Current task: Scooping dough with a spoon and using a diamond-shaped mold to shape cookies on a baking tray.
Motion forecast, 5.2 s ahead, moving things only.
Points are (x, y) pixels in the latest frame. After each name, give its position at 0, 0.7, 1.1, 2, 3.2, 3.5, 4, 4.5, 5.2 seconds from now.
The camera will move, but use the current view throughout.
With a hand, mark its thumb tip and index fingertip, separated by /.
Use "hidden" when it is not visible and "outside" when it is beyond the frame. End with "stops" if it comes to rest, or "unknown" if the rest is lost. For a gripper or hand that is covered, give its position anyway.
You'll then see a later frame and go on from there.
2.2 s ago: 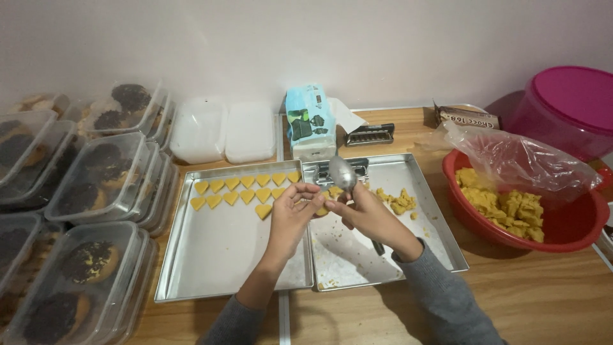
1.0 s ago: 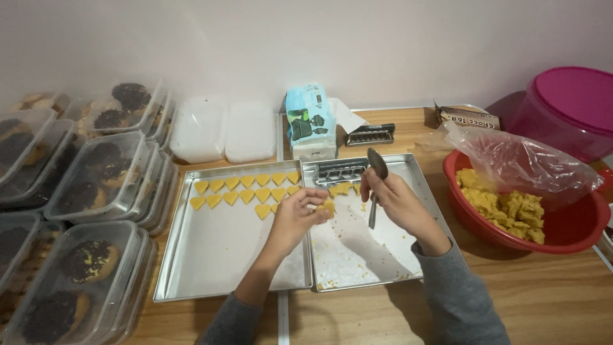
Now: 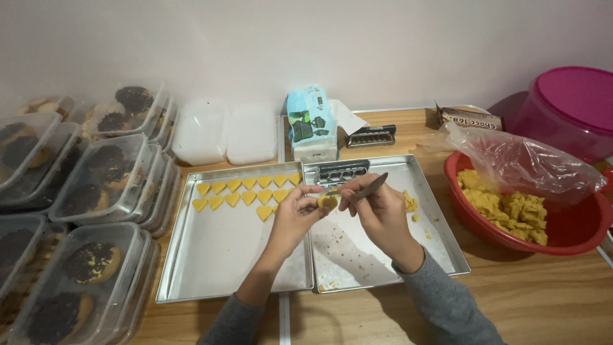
metal spoon: (364, 190) (352, 200) (371, 186) (379, 185) (363, 182) stops
heart-shaped dough cookie: (327, 201) (323, 200) (324, 199) (317, 196) (251, 200) (249, 211) stops
left hand: (331, 210)/(321, 188) (332, 208)/(321, 189) (330, 205)/(320, 189) (321, 202)/(316, 186) (252, 207)/(248, 194) (246, 211)/(246, 200) (243, 212)/(244, 198) (231, 210)/(235, 200) (243, 218)/(240, 208)
right hand: (346, 191)/(343, 190) (338, 200)/(338, 202) (352, 186)/(347, 186) (353, 181)/(347, 184) (347, 180)/(344, 190) (350, 178)/(347, 185) (348, 177)/(345, 187) (352, 176)/(348, 182) (352, 174)/(349, 181)

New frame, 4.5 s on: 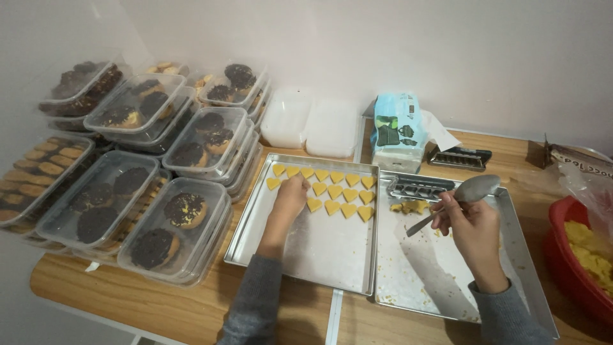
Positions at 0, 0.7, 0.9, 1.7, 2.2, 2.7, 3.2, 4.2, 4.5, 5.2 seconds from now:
metal spoon: (458, 198) (461, 200) (460, 199) (461, 200) (462, 199) (464, 199) (469, 198) stops
left hand: (303, 197)/(308, 189) (312, 208)/(310, 197) (312, 210)/(310, 197) (319, 212)/(314, 197) (320, 211)/(312, 197) (320, 208)/(322, 195) (324, 212)/(332, 201) (315, 209)/(312, 200) (315, 210)/(312, 197) (302, 208)/(311, 198)
right hand: (447, 195)/(439, 200) (448, 193)/(441, 199) (447, 196)/(441, 201) (450, 193)/(441, 202) (448, 191)/(440, 202) (451, 192)/(443, 203) (455, 191)/(446, 199) stops

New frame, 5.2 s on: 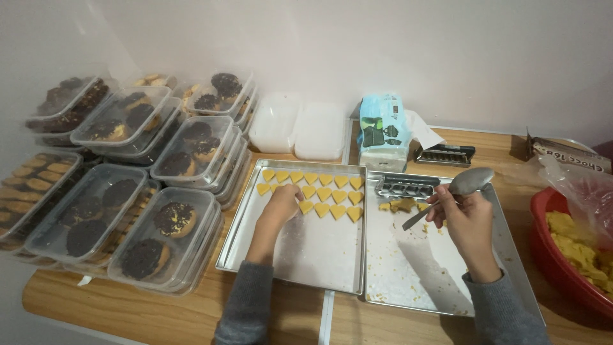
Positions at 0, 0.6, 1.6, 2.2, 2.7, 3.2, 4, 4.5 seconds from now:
metal spoon: (452, 193) (453, 192) (471, 189) (529, 185) (485, 208) (487, 207) (483, 209) (492, 242)
left hand: (293, 211)/(302, 200) (318, 208)/(324, 202) (309, 195)/(310, 189) (289, 186)/(296, 178) (397, 294)/(392, 287) (381, 317)/(396, 325) (389, 306)/(398, 319) (397, 309)/(405, 317)
right hand: (440, 187)/(433, 192) (442, 189)/(436, 192) (462, 185)/(453, 189) (509, 191)/(507, 212) (488, 228)/(485, 231) (490, 224)/(485, 228) (468, 218)/(471, 227) (462, 230)/(462, 226)

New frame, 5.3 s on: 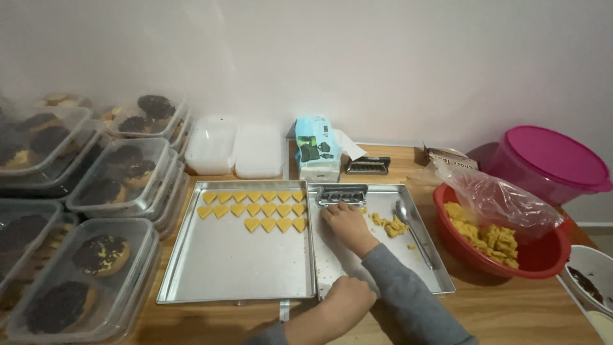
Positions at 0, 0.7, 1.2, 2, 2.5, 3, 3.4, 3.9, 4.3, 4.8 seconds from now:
clump of yellow dough scraps: (392, 226) (392, 226) (392, 226) (392, 226) (392, 226) (392, 226) (379, 202) (374, 211) (375, 213) (383, 208)
left hand: (351, 300)/(355, 311) (348, 301)/(346, 297) (353, 306)/(331, 298) (352, 303)/(331, 293) (354, 303)/(331, 294) (352, 304)/(333, 294) (352, 303)/(331, 296) (353, 303)/(331, 295) (352, 304)/(331, 296) (351, 301)/(336, 290)
right hand: (336, 221)/(325, 213) (349, 214)/(351, 209) (340, 214)/(342, 220) (346, 212)/(348, 221) (366, 213)/(359, 213) (367, 217)/(367, 206) (373, 204)/(372, 205) (386, 223)/(369, 207) (377, 219)/(370, 215) (384, 216)/(378, 206)

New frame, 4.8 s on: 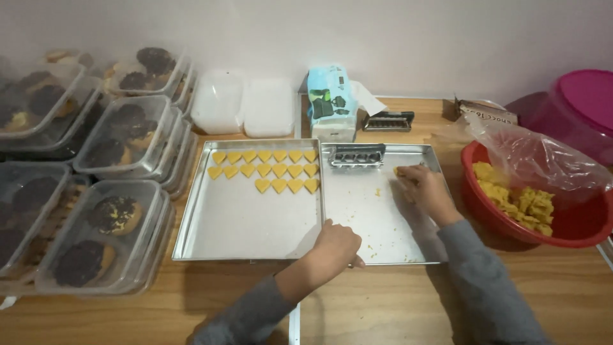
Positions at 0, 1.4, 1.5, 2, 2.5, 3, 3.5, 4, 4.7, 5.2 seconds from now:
clump of yellow dough scraps: (399, 172) (410, 190) (410, 188) (418, 185) (420, 195) (418, 197) (429, 188) (423, 200) (422, 189) (425, 187)
left hand: (361, 266)/(346, 254) (358, 270)/(335, 261) (358, 270)/(334, 260) (356, 267)/(335, 257) stops
right hand: (401, 180)/(395, 169) (415, 194)/(403, 192) (413, 193)/(404, 194) (417, 193)/(410, 186) (427, 213)/(411, 190) (423, 199)/(411, 193) (430, 195)/(424, 176) (420, 217)/(413, 206) (423, 194)/(419, 173) (420, 184)/(417, 185)

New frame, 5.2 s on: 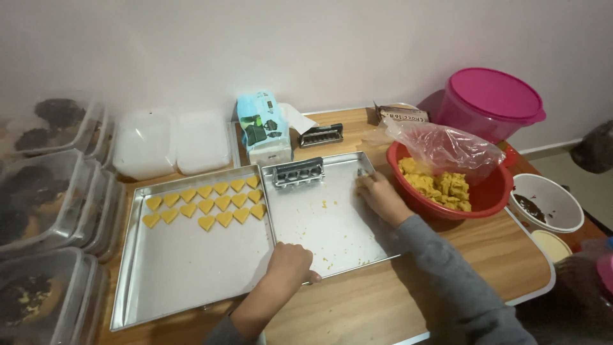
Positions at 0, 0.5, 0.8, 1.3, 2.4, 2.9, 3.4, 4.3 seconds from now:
clump of yellow dough scraps: (361, 189) (359, 189) (363, 195) (354, 183) (340, 186) (327, 215) (323, 220) (320, 220)
right hand: (357, 187)/(356, 188) (357, 194)/(353, 181) (369, 199)/(362, 195) (354, 192)/(350, 176) (353, 189)/(336, 179) (331, 216)/(322, 209) (325, 227)/(314, 221) (332, 231)/(314, 220)

